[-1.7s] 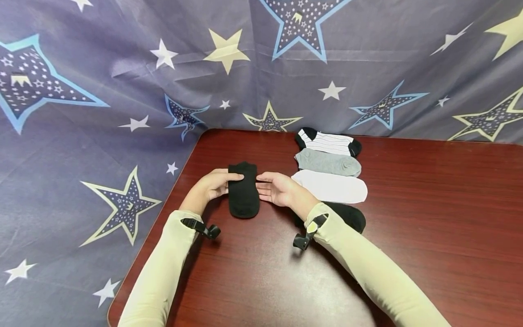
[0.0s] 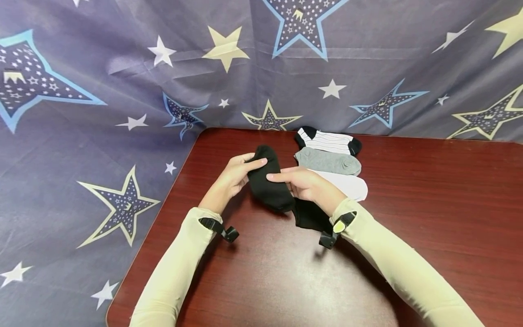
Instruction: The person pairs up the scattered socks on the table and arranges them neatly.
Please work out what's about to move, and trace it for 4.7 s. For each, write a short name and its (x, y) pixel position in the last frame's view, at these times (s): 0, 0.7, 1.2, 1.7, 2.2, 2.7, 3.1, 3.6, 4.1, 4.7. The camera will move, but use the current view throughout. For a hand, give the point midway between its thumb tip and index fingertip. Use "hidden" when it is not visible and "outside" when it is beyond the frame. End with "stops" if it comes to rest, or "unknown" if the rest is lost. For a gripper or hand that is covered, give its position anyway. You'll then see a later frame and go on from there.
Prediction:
black ankle sock: (270, 181) (286, 179) (301, 175) (319, 180) (326, 194) (327, 204) (330, 209) (331, 214) stops
left hand: (260, 158) (261, 159) (267, 161) (280, 173) (284, 186) (287, 195) (289, 200) (291, 206) (292, 209) (291, 204)
right hand: (261, 178) (283, 176) (305, 173) (326, 175) (335, 186) (340, 198) (344, 201) (345, 206) (347, 209) (355, 209)

